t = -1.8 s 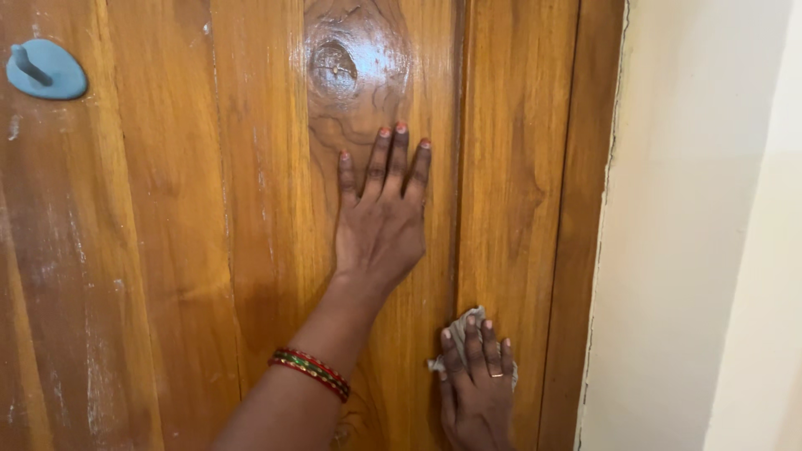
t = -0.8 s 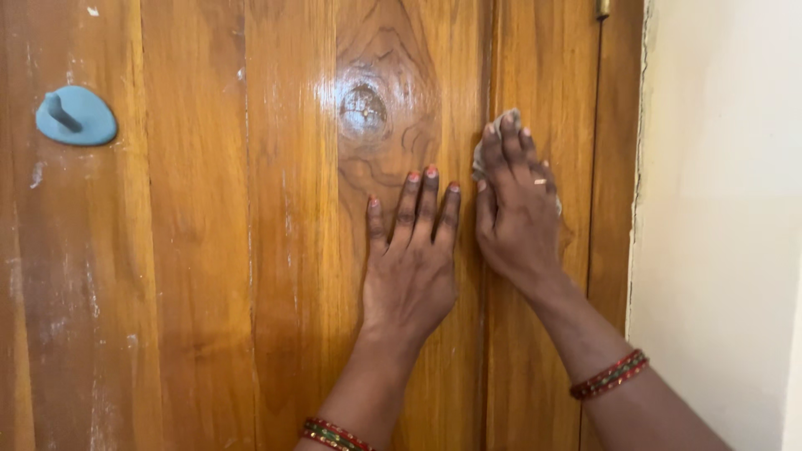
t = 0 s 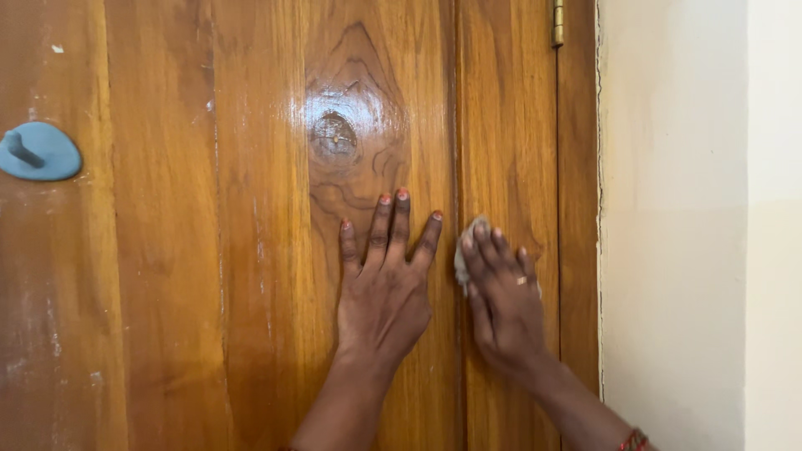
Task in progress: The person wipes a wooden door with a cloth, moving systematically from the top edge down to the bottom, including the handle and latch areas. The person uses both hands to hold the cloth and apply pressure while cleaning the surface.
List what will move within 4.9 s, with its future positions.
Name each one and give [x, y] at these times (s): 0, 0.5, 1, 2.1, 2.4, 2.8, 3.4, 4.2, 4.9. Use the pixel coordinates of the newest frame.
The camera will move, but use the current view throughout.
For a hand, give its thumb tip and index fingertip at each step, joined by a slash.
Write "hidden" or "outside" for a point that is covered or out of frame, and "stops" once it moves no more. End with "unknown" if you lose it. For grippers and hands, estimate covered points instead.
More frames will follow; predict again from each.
grey cleaning cloth: [484, 256] [545, 170] [517, 236] [498, 139] [495, 141] [498, 142] [501, 135] [577, 81] [518, 67]
left hand: [405, 275]/[437, 211] [406, 269]/[437, 208] [406, 265]/[430, 209] [414, 269]/[436, 210] [417, 268]/[435, 211] [418, 269]/[437, 210] [469, 210]/[453, 151] [470, 194]/[459, 140] [470, 198]/[459, 146]
right hand: [474, 283]/[468, 237] [535, 182]/[548, 141] [502, 257]/[513, 212] [476, 165]/[485, 115] [475, 168]/[481, 118] [479, 168]/[481, 123] [485, 168]/[484, 117] [560, 88]/[577, 55] [492, 86]/[501, 37]

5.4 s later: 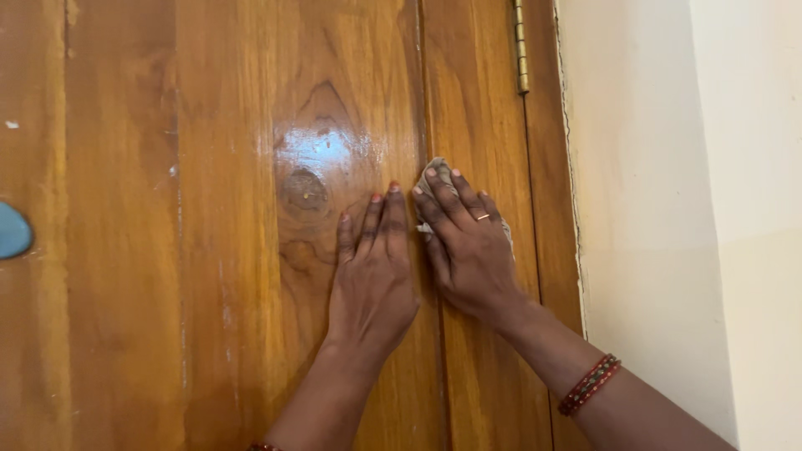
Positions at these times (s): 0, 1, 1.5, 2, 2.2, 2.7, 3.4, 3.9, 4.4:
grey cleaning cloth: [446, 198] outside outside outside [517, 5] [518, 21] outside [507, 36] [518, 118]
left hand: [396, 260]/[391, 194] [399, 153]/[410, 92] [417, 153]/[440, 88] [411, 151]/[441, 88] [409, 150]/[441, 88] [403, 147]/[436, 81] [405, 145]/[437, 82] [402, 151]/[438, 86] [428, 182]/[446, 116]
right hand: [430, 231]/[419, 185] [424, 23]/outside outside outside [514, 9]/outside [518, 29]/[519, 4] [539, 10]/outside [513, 47]/[499, 8] [511, 175]/[518, 100]

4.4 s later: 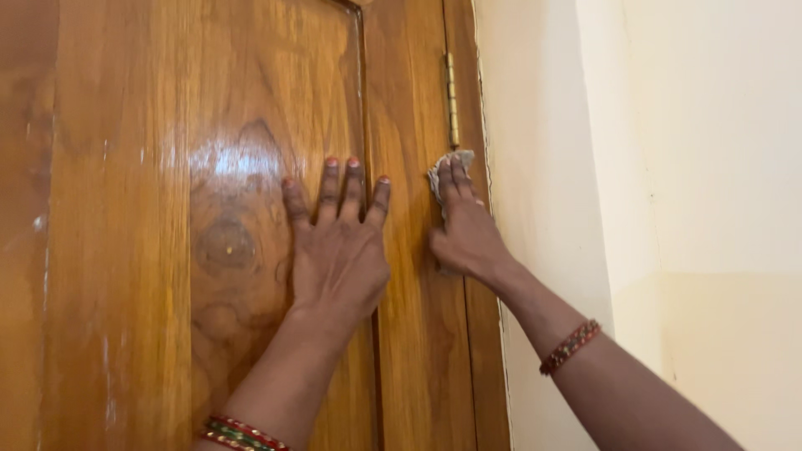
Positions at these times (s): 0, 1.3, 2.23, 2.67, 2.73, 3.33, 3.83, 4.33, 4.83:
grey cleaning cloth: [450, 175] [772, 296] [552, 173] [551, 130] [617, 103] [579, 70] [568, 13] outside [471, 41]
left hand: [364, 237]/[383, 173] [551, 435]/[546, 372] [381, 334]/[369, 276] [367, 300]/[349, 244] [370, 300]/[354, 242] [367, 307]/[366, 247] [356, 308]/[359, 249] [361, 306]/[359, 247] [363, 310]/[357, 251]
right hand: [444, 228]/[450, 160] [798, 312]/[797, 301] [538, 250]/[535, 239] [551, 192]/[547, 180] [562, 175]/[553, 165] [558, 143]/[550, 142] unknown

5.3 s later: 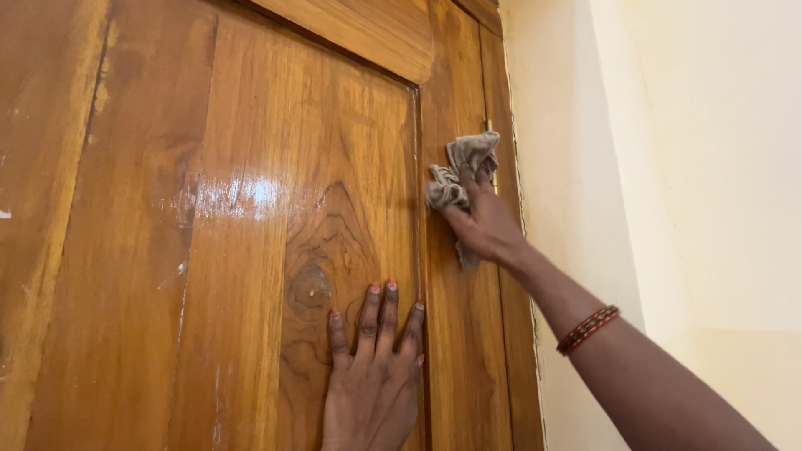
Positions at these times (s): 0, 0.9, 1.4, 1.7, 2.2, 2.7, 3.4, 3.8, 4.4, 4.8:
grey cleaning cloth: [464, 175] [410, 114] [434, 185] [451, 198] [446, 153] [475, 166] [523, 238] [459, 253] [455, 239] [502, 245]
left hand: [422, 358]/[418, 299] [429, 350]/[415, 295] [420, 329]/[414, 287] [406, 250]/[400, 195] [410, 250]/[403, 192] [406, 251]/[399, 194] [400, 248]/[398, 194] [400, 256]/[400, 200] [395, 262]/[404, 203] [408, 257]/[405, 206]
right hand: [444, 204]/[461, 157] [406, 151]/[405, 109] [451, 213]/[453, 162] [432, 224]/[448, 180] [422, 177]/[444, 132] [448, 167]/[477, 145] [499, 236]/[526, 216] [449, 268]/[461, 236] [440, 245]/[451, 206] [492, 250]/[493, 218]

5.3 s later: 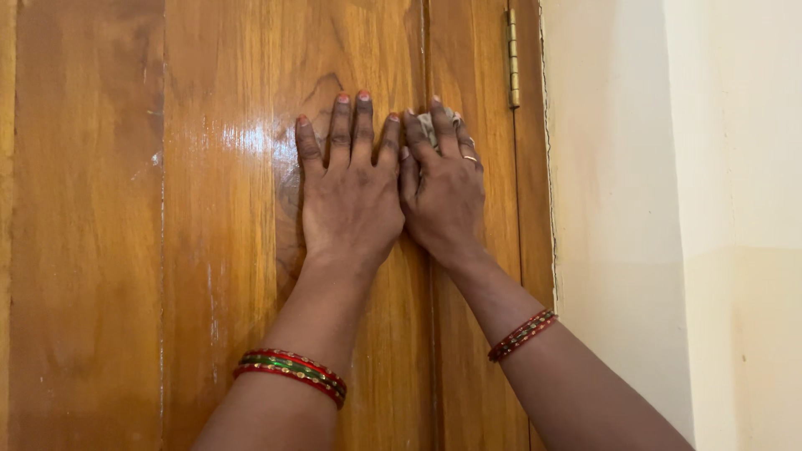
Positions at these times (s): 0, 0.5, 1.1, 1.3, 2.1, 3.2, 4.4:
grey cleaning cloth: [437, 130] [445, 139] [420, 177] [331, 217] [320, 72] outside outside
left hand: [394, 168]/[390, 112] [391, 203]/[396, 147] [262, 213]/[242, 133] [251, 219]/[234, 140] [237, 209]/[222, 136] outside outside
right hand: [406, 154]/[409, 113] [410, 159]/[412, 121] [380, 199]/[376, 152] [306, 250]/[285, 198] [279, 83]/[299, 48] outside outside

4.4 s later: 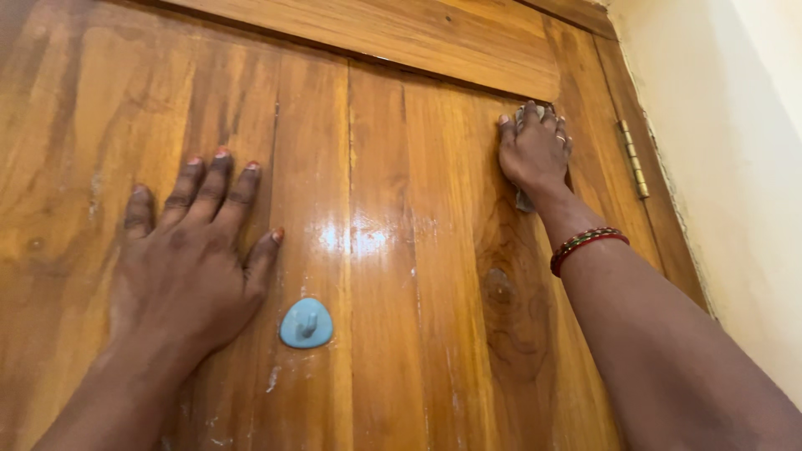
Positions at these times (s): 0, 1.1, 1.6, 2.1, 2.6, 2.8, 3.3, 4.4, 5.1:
grey cleaning cloth: [531, 128] [362, 151] [346, 214] [423, 241] [364, 311] [380, 306] [538, 268] [474, 261] [273, 204]
left hand: [272, 233]/[245, 161] [257, 221]/[247, 159] [243, 257]/[260, 198] [275, 287]/[274, 228] [330, 342]/[285, 254] [424, 406]/[411, 316] [448, 412]/[406, 323] outside/[311, 407] [3, 407]/[6, 288]
right hand: [504, 117]/[532, 99] [350, 180]/[346, 141] [338, 245]/[330, 201] [397, 258]/[411, 218] [348, 358]/[334, 305] [371, 373]/[357, 305] [522, 287]/[521, 248] [433, 285]/[455, 236] [158, 207]/[274, 160]

